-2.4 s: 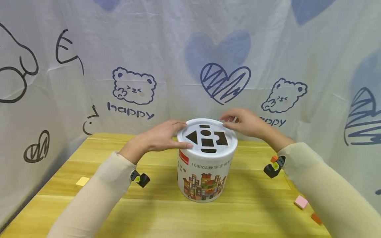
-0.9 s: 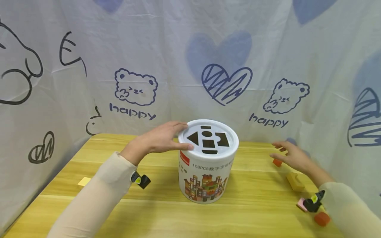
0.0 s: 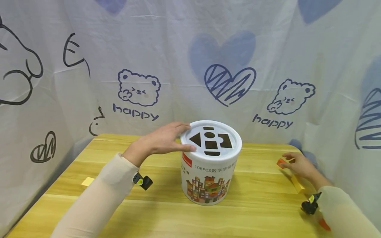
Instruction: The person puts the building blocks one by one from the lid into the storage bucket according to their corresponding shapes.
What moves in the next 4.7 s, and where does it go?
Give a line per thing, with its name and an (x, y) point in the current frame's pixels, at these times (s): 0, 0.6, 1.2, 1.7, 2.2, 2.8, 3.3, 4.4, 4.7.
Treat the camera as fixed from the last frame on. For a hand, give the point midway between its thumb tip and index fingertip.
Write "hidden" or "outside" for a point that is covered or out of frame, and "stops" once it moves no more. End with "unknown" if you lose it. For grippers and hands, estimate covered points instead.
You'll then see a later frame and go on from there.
small orange square block: (281, 163) (281, 163) (280, 160) (274, 148) (258, 135) (241, 122) (222, 118) (211, 124) (210, 126)
right hand: (275, 159) (275, 159) (274, 157) (267, 144) (253, 133) (236, 119) (219, 117) (207, 122) (207, 125)

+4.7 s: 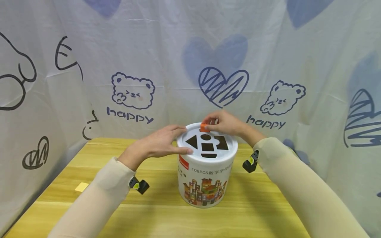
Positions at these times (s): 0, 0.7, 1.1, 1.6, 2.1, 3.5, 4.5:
right hand: (202, 127) (206, 126) (213, 127) (234, 133) (253, 144) (283, 172) (287, 178)

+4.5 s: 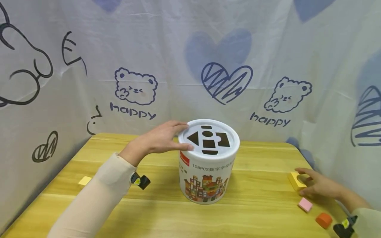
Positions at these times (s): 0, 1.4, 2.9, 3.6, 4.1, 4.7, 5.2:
yellow arch block: (297, 181) (293, 173) (268, 130) (246, 129) (230, 130) (222, 136) (219, 138)
right hand: (290, 177) (285, 166) (264, 133) (244, 122) (226, 124) (216, 131) (215, 134)

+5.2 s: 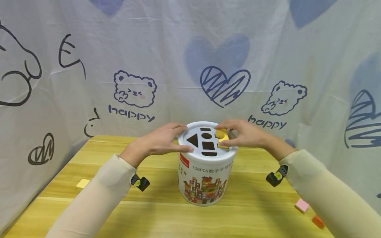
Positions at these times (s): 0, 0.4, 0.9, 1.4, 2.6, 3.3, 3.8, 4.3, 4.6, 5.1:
right hand: (214, 136) (213, 139) (214, 140) (217, 138) (268, 159) (290, 183) (295, 196) (296, 203) (294, 204) (289, 202)

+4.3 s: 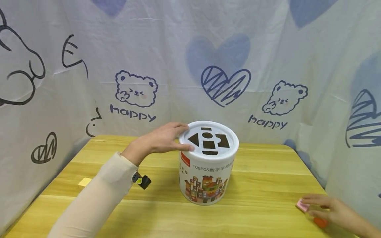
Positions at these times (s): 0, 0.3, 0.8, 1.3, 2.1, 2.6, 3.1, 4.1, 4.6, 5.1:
pink cube block: (302, 206) (302, 206) (299, 204) (295, 202) (288, 194) (284, 179) (274, 162) (235, 139) (218, 146) (209, 148)
right hand: (296, 202) (294, 203) (289, 202) (285, 198) (278, 190) (274, 176) (264, 160) (230, 140) (214, 144) (207, 146)

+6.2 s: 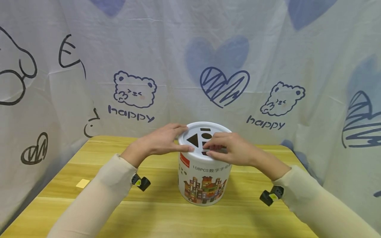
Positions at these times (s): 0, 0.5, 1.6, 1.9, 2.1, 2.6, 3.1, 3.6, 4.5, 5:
orange half-round block: (319, 220) (319, 220) (319, 220) (319, 220) (319, 220) (319, 220) (319, 220) (318, 218) (311, 204) (300, 190)
right hand: (203, 151) (208, 150) (253, 164) (266, 175) (274, 182) (291, 196) (303, 207) (306, 212) (300, 199) (291, 184)

